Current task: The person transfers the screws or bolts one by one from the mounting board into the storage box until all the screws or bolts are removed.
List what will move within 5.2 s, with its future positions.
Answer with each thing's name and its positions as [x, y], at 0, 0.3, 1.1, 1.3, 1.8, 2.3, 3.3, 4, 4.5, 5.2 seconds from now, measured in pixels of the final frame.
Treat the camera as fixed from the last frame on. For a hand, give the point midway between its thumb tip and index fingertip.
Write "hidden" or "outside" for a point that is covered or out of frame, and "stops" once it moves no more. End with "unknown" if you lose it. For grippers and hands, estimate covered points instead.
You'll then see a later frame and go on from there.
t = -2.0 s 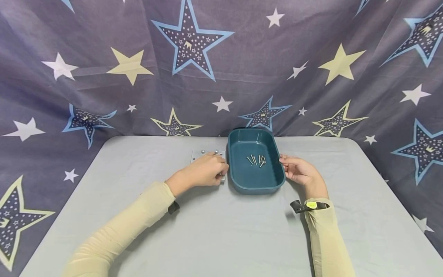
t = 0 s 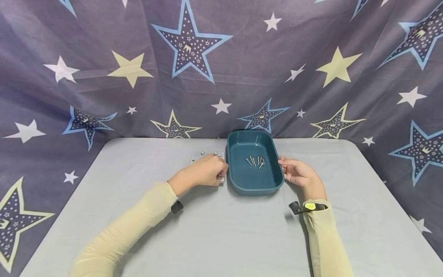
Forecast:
small silver screw: [222, 179] [222, 179] [222, 179] [222, 179] [222, 179] [222, 179] [222, 177] [222, 173] [220, 168] [236, 146]
left hand: [214, 177] [214, 176] [214, 177] [214, 177] [214, 177] [214, 176] [215, 175] [219, 169] [218, 162] [231, 147]

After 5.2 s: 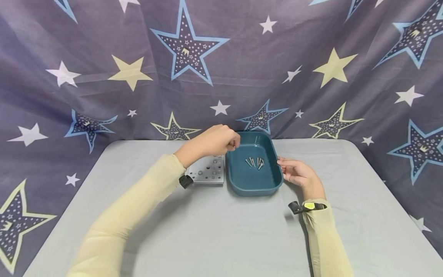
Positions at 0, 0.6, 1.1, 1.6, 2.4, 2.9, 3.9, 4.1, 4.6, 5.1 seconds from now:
small silver screw: [235, 147] [241, 146] [243, 147] [241, 148] [244, 153] [245, 154] [243, 161] [243, 161] [242, 164] [242, 165]
left hand: [230, 148] [235, 143] [239, 140] [235, 142] [240, 148] [240, 149] [235, 154] stops

